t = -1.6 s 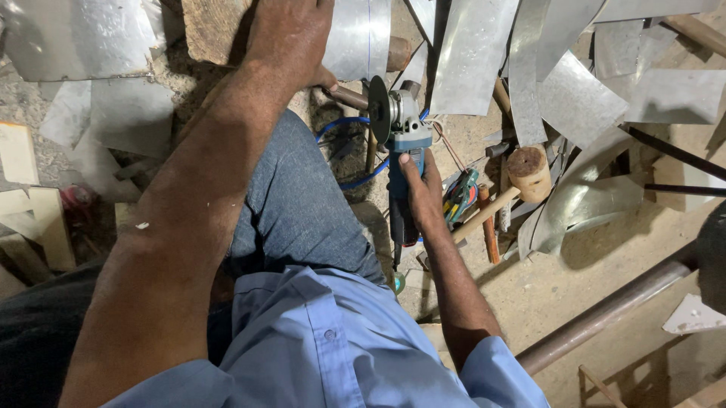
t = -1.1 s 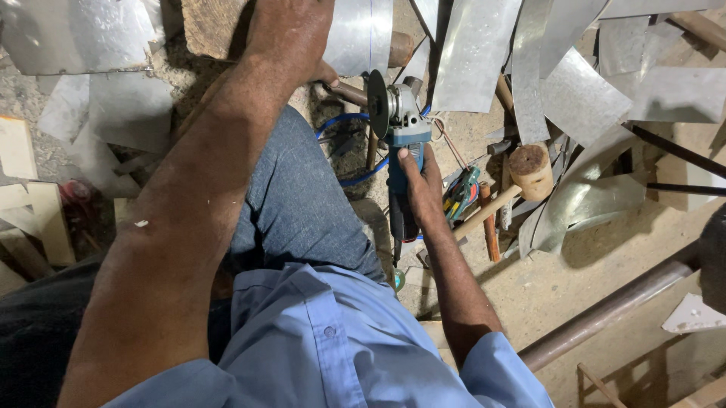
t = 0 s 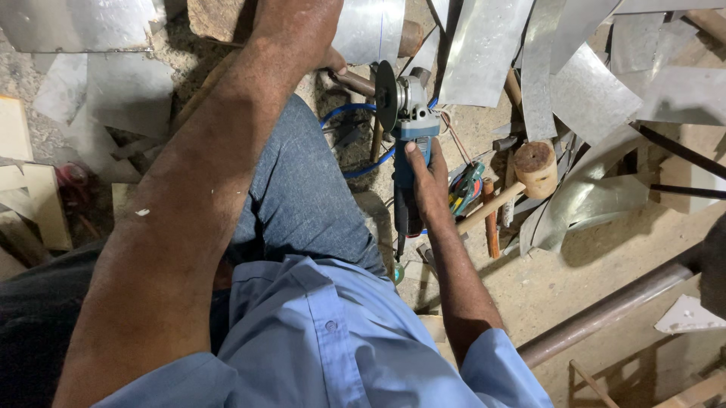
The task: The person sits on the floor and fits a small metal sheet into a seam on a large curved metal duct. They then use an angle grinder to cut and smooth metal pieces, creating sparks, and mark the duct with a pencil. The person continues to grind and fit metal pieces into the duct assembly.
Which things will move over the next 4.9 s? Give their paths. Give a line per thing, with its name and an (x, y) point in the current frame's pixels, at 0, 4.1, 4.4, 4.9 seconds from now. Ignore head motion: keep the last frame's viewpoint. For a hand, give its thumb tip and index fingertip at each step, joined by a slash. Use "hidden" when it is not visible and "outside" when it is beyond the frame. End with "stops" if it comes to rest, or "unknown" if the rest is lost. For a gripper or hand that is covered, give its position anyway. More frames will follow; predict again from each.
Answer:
blue angle grinder: (412, 147) (418, 132) (414, 141) (416, 139)
right hand: (412, 147)/(432, 138) (409, 138)/(423, 130) (404, 140)/(429, 129) (406, 139)/(421, 127)

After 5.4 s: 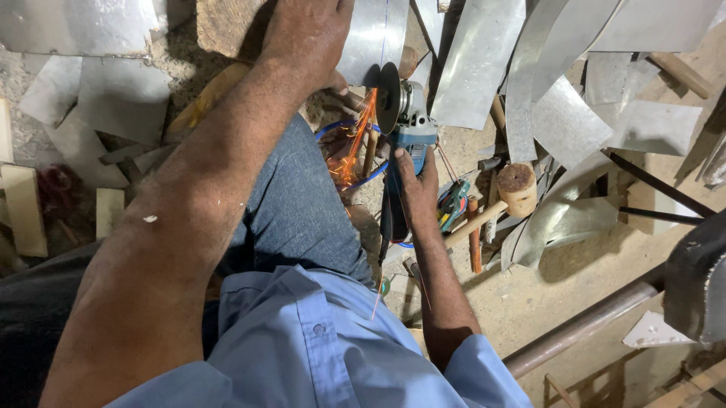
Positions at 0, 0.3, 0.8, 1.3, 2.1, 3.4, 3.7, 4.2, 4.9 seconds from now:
blue angle grinder: (410, 151) (410, 153) (411, 151) (411, 150) (415, 142) (414, 136) (416, 135) (417, 131) (418, 127)
right hand: (400, 154)/(412, 144) (401, 152)/(409, 144) (402, 150)/(418, 140) (399, 148)/(413, 138) (403, 143)/(421, 134) (404, 136)/(420, 131) (405, 138)/(428, 131) (406, 131)/(416, 125) (407, 129)/(417, 122)

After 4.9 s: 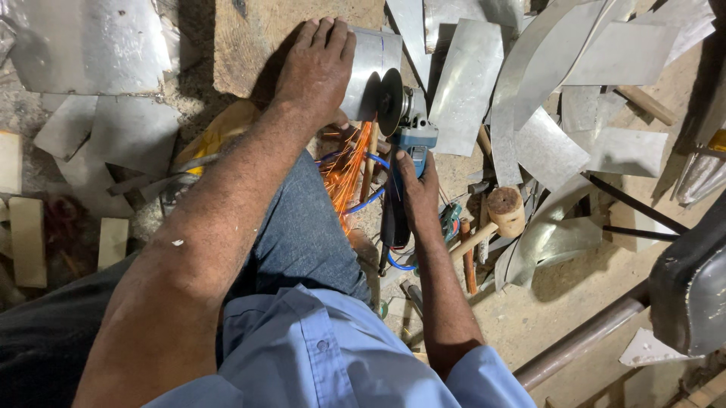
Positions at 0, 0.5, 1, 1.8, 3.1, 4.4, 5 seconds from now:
blue angle grinder: (412, 155) (413, 151) (414, 150) (415, 146) (413, 142) (417, 137) (419, 130)
right hand: (402, 157)/(410, 151) (404, 153)/(420, 148) (404, 150)/(427, 148) (406, 148)/(428, 144) (405, 141)/(417, 139) (408, 137)/(434, 137) (410, 129)/(433, 131)

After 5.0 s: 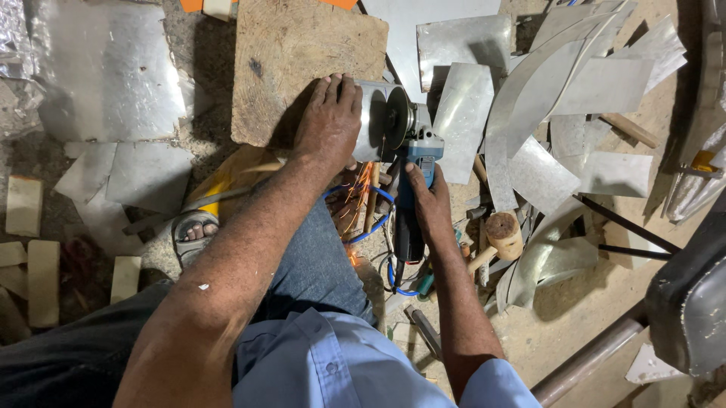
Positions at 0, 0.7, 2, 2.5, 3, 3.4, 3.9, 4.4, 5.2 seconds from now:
blue angle grinder: (419, 165) (420, 161) (424, 152) (424, 153) (424, 149) (422, 149) (422, 147) (421, 145) (441, 257)
small curved metal sheet: (364, 119) (364, 119) (361, 120) (362, 120) (363, 121) (363, 121) (363, 121) (362, 120) (350, 116)
left hand: (348, 166)/(354, 84) (347, 165)/(354, 85) (349, 166)/(354, 84) (348, 164)/(353, 84) (349, 166)/(355, 85) (349, 164)/(356, 84) (349, 166)/(354, 83) (348, 164)/(355, 83) (331, 152)/(348, 91)
right hand: (411, 167)/(432, 165) (412, 164)/(432, 160) (416, 152)/(427, 149) (416, 153)/(421, 151) (417, 149)/(421, 147) (416, 149)/(421, 147) (416, 148)/(420, 148) (413, 145)/(416, 146) (441, 246)/(434, 252)

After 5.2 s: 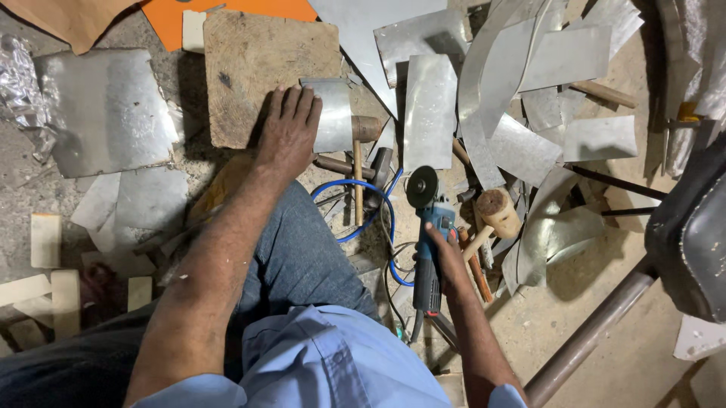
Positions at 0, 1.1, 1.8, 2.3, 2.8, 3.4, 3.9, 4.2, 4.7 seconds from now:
blue angle grinder: (432, 236) (448, 204) (444, 211) (442, 232) (441, 218) (426, 246) (429, 255) stops
small curved metal sheet: (322, 116) (367, 166) (380, 160) (380, 156) (395, 165) (375, 146) (294, 94) (294, 113) (295, 113)
left hand: (311, 153)/(315, 93) (363, 137)/(352, 139) (380, 135)/(368, 133) (378, 136)/(370, 131) (395, 148)/(389, 139) (365, 119)/(355, 122) (310, 106)/(296, 101) (314, 156)/(306, 139) (303, 131)/(306, 138)
right hand: (429, 225)/(426, 234) (432, 219)/(468, 185) (431, 229)/(463, 192) (429, 241)/(455, 216) (435, 224)/(444, 206) (419, 248)/(434, 229) (423, 258)/(439, 246) (427, 259)/(438, 249) (424, 258)/(425, 254)

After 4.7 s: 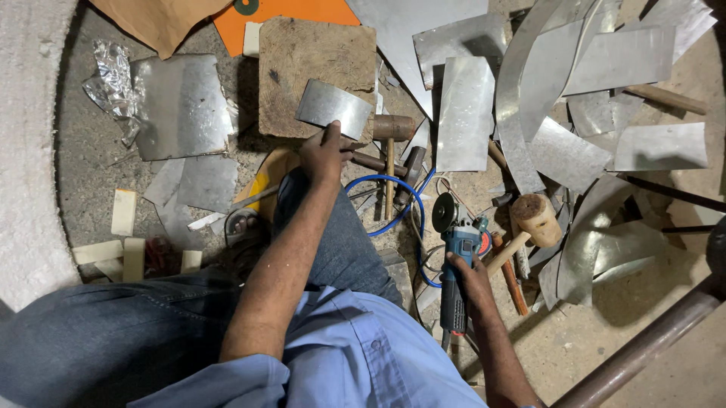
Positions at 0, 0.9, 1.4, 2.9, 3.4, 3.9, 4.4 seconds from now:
blue angle grinder: (458, 256) (458, 260) (450, 246) (417, 217) (409, 209) (406, 206) (405, 204)
small curved metal sheet: (334, 109) (348, 118) (343, 128) (349, 125) stops
left hand: (339, 126)/(342, 133) (349, 130)/(341, 91) (333, 155)/(334, 107) (359, 72)/(342, 44) (360, 71)/(342, 45) (345, 69)/(338, 46) (343, 69)/(338, 46)
right hand: (450, 256)/(453, 254) (444, 264)/(452, 261) (437, 254)/(447, 246) (413, 212)/(414, 209) (404, 205)/(402, 201) (400, 200)/(402, 194) (399, 199)/(403, 192)

